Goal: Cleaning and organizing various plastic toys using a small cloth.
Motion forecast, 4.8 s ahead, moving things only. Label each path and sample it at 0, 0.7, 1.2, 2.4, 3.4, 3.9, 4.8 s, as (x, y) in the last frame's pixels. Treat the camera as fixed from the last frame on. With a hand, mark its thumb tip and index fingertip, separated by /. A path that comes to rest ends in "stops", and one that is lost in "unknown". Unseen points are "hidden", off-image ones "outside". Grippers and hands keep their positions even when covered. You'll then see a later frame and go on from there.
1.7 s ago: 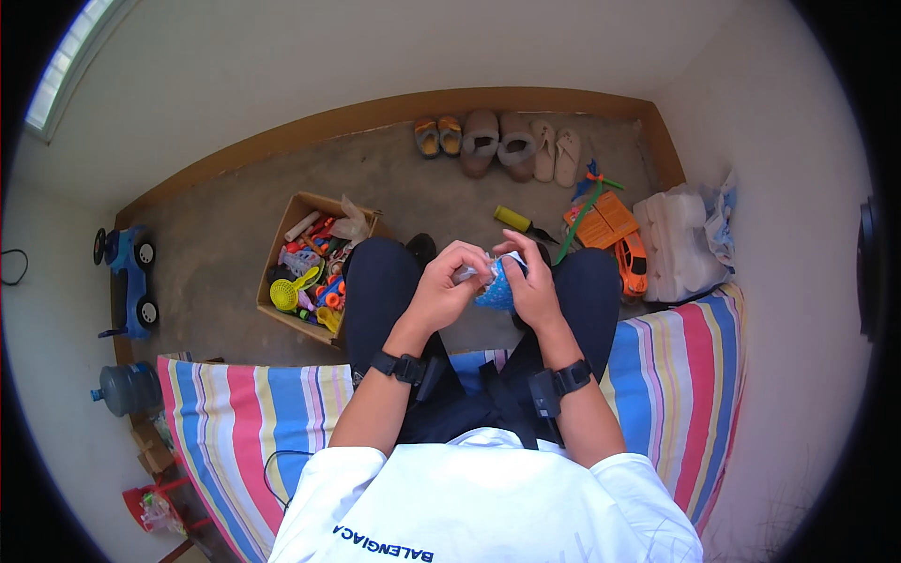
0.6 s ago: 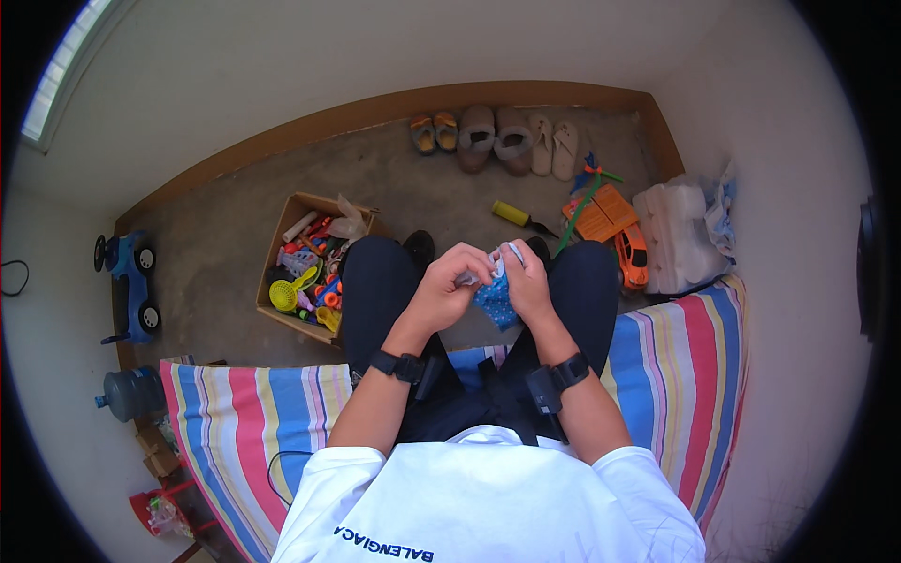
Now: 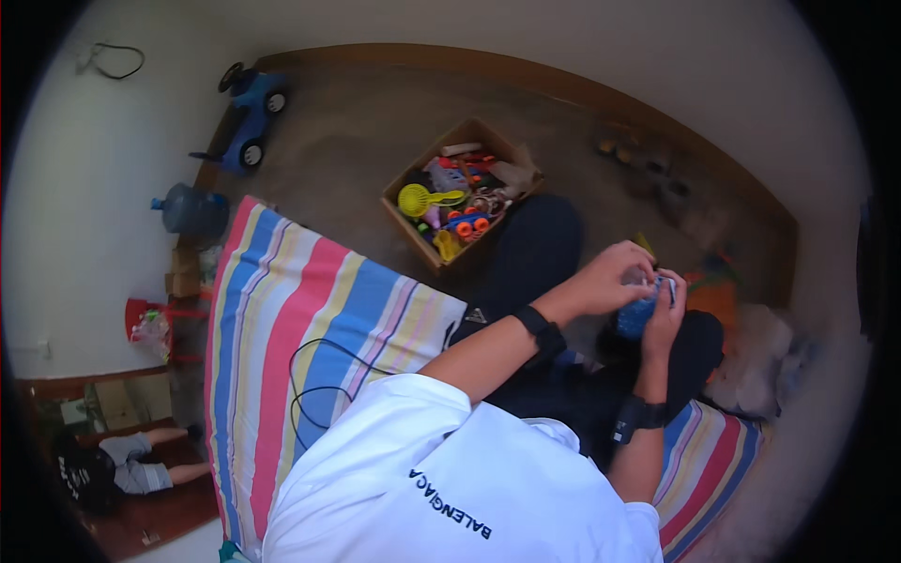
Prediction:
small blonde doll with white dress and yellow star: (645, 283) (629, 280) (622, 244) (615, 236) (638, 266) (648, 291) (641, 257)
blue polka-dot cloth: (636, 312) (628, 306) (649, 304) (631, 294) (640, 304) (643, 319) (668, 298)
left hand: (648, 300)/(653, 281) (639, 284)/(636, 275) (614, 228)/(612, 221) (614, 234)/(610, 221) (634, 259)/(631, 247) (638, 303)/(647, 276) (630, 256)/(630, 237)
right hand: (664, 281)/(660, 272) (652, 281)/(647, 280) (686, 286)/(667, 269) (637, 295)/(643, 287) (655, 286)/(652, 265) (664, 281)/(659, 274) (691, 287)/(680, 278)

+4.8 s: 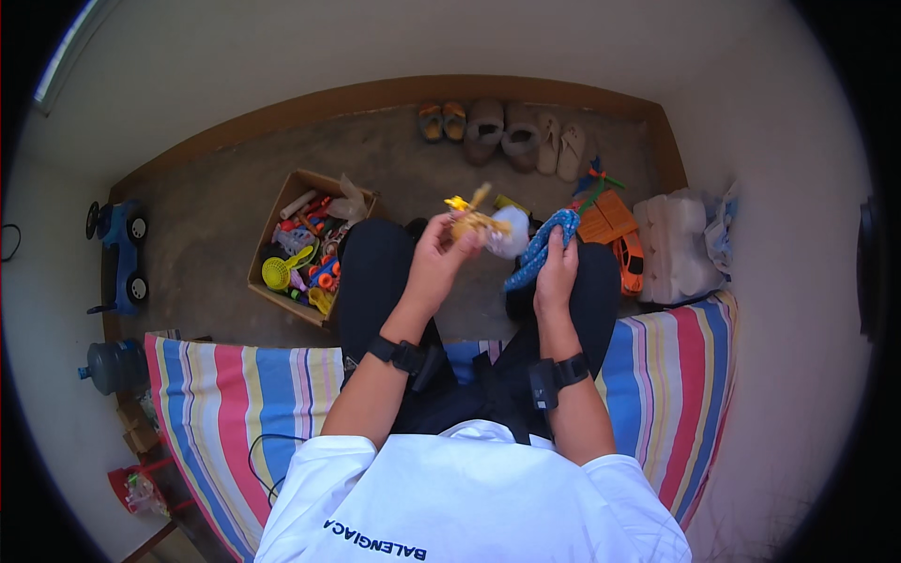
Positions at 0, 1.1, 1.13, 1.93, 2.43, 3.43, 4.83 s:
small blonde doll with white dress and yellow star: (487, 229) (480, 243) (479, 242) (488, 261) (476, 241) (474, 257) hidden
blue polka-dot cloth: (541, 249) (498, 262) (500, 261) (502, 268) (493, 262) (496, 276) hidden
left hand: (473, 235)/(468, 216) (479, 238)/(478, 235) (480, 239)/(481, 237) (499, 267)/(489, 256) (474, 232)/(475, 219) (475, 247)/(472, 238) (307, 300)/(305, 300)
right hand: (558, 228)/(546, 224) (506, 254)/(519, 242) (510, 252)/(524, 241) (481, 279)/(490, 255) (490, 263)/(491, 225) (499, 266)/(505, 248) (610, 290)/(600, 296)

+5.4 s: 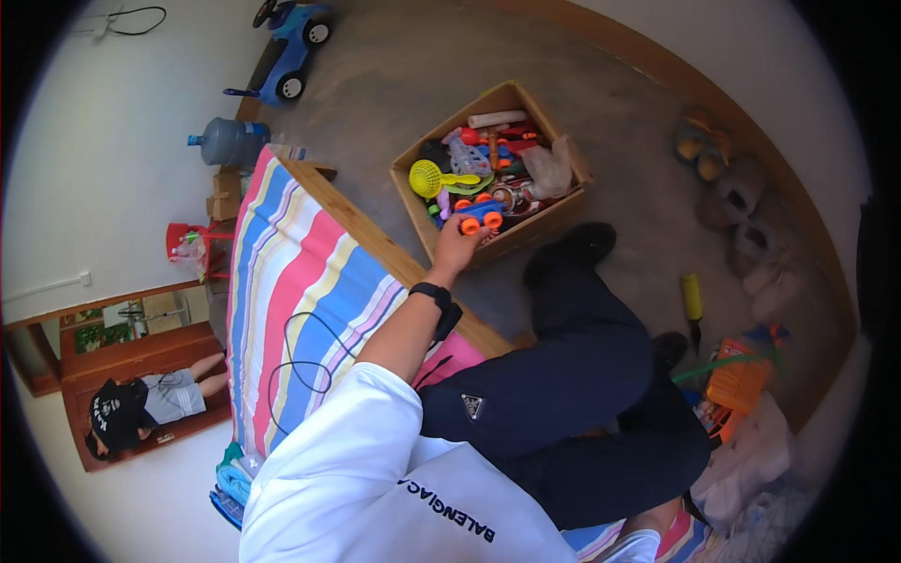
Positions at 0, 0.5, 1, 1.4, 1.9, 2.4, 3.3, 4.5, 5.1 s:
blue polka-dot cloth: hidden (729, 457) (687, 436) (682, 403) (661, 393) (687, 381) (635, 428) (617, 431) (684, 414)
small blue toy car with orange wheels: (479, 214) (566, 231) (661, 413) (656, 421) (671, 378) (664, 386) (649, 412) (653, 412) (659, 410)
left hand: (488, 230)/(475, 222) (556, 254)/(550, 222) (633, 393)/(646, 381) (625, 387)/(645, 389) (632, 353)/(652, 344) (629, 349)/(652, 354) (627, 385)/(642, 383) (660, 389)/(693, 344) (666, 384)/(684, 358)
right hand: (698, 434)/(686, 429) (742, 483)/(749, 455) (707, 466)/(725, 422) (700, 423)/(705, 382) (684, 400)/(690, 385) (694, 398)/(693, 386) (677, 411)/(679, 386) (671, 416)/(649, 384) (692, 428)/(684, 418)

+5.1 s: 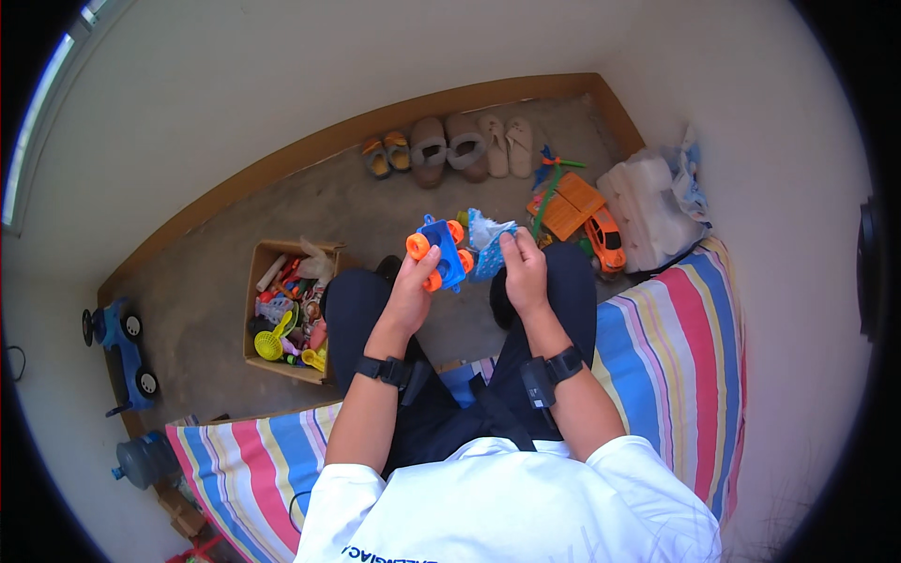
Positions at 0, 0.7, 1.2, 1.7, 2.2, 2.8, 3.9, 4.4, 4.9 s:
blue polka-dot cloth: (490, 242) (472, 240) (463, 258) (460, 296) (459, 301) (455, 296) (448, 297) (490, 276) (485, 272)
left hand: (436, 245)/(443, 230) (464, 261)/(456, 234) (452, 256)/(436, 224) (442, 252)/(424, 219) (440, 252)/(420, 217) (392, 236)/(422, 217) (403, 236)/(427, 219) (389, 233)/(432, 220) (453, 251)/(447, 228)
right hand: (501, 237)/(499, 245) (469, 258)/(469, 242) (459, 269)/(456, 256) (459, 266)/(461, 272) (455, 270)/(456, 276) (454, 285)/(455, 286) (451, 278)/(447, 272) (509, 247)/(500, 245) (504, 239)/(493, 242)

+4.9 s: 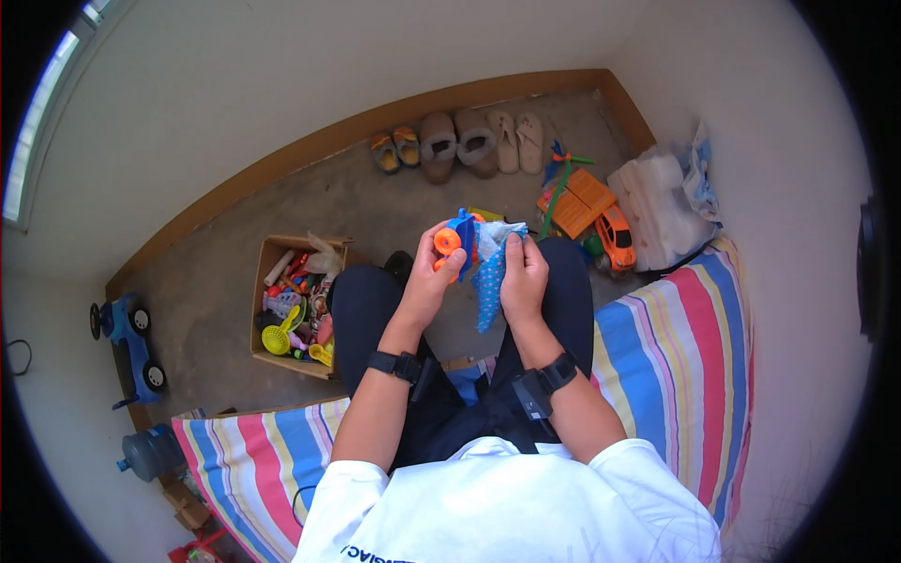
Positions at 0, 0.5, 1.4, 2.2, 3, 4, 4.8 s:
blue polka-dot cloth: (491, 269) (500, 259) (477, 244) (475, 298) (471, 287) (518, 246) (486, 234)
left hand: (459, 247)/(454, 224) (455, 243)/(450, 221) (467, 252)/(465, 219) (475, 271)/(471, 232) (467, 254)/(459, 225) (442, 236)/(458, 223) (472, 261)/(469, 233)
right hand: (511, 235)/(500, 239) (515, 236)/(521, 240) (473, 256)/(477, 241) (485, 249)/(478, 246) (477, 252)/(474, 247) (533, 235)/(538, 226) (476, 262)/(480, 248)

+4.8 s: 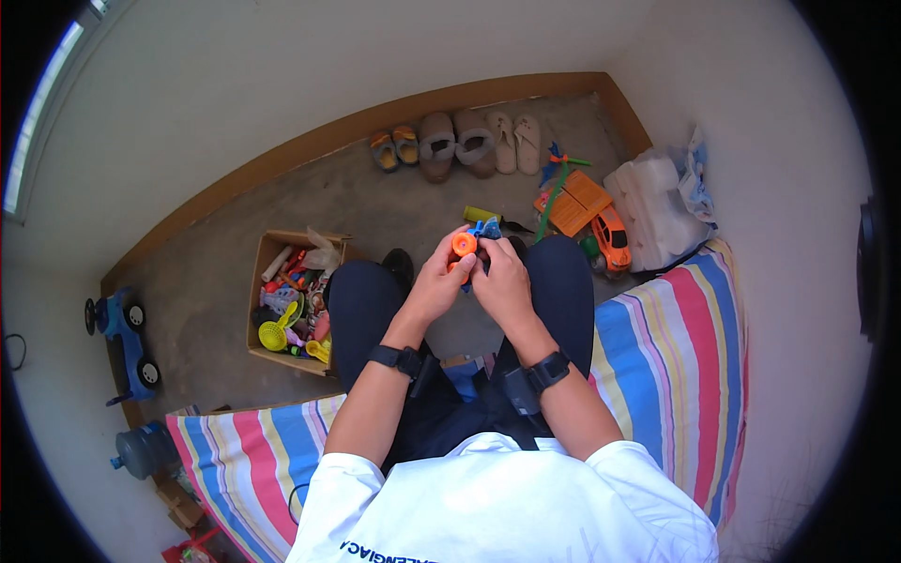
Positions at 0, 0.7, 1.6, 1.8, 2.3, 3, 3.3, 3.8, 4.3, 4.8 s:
blue polka-dot cloth: (487, 231) (473, 299) (503, 256) (491, 257) (472, 247) (477, 309) (462, 298) (492, 275) (501, 245) (457, 267)
small blue toy car with orange wheels: (467, 248) (472, 252) (453, 242) (455, 242) (456, 240) (481, 254) (451, 235) stops
left hand: (473, 257)/(470, 230) (473, 271)/(475, 231) (426, 233)/(449, 222) (432, 234)/(450, 222) (452, 239)/(452, 219) (477, 273)/(483, 229) (443, 237)/(445, 216) (423, 230)/(443, 218) (424, 232)/(442, 217) (433, 232)/(443, 213)
right hand: (477, 258)/(480, 245) (484, 258)/(474, 252) (520, 241)/(516, 225) (511, 244)/(508, 231) (473, 271)/(465, 254) (477, 266)/(472, 272) (466, 267)/(452, 268) (512, 242)/(500, 232) (524, 241)/(515, 235) (458, 277)/(456, 266)

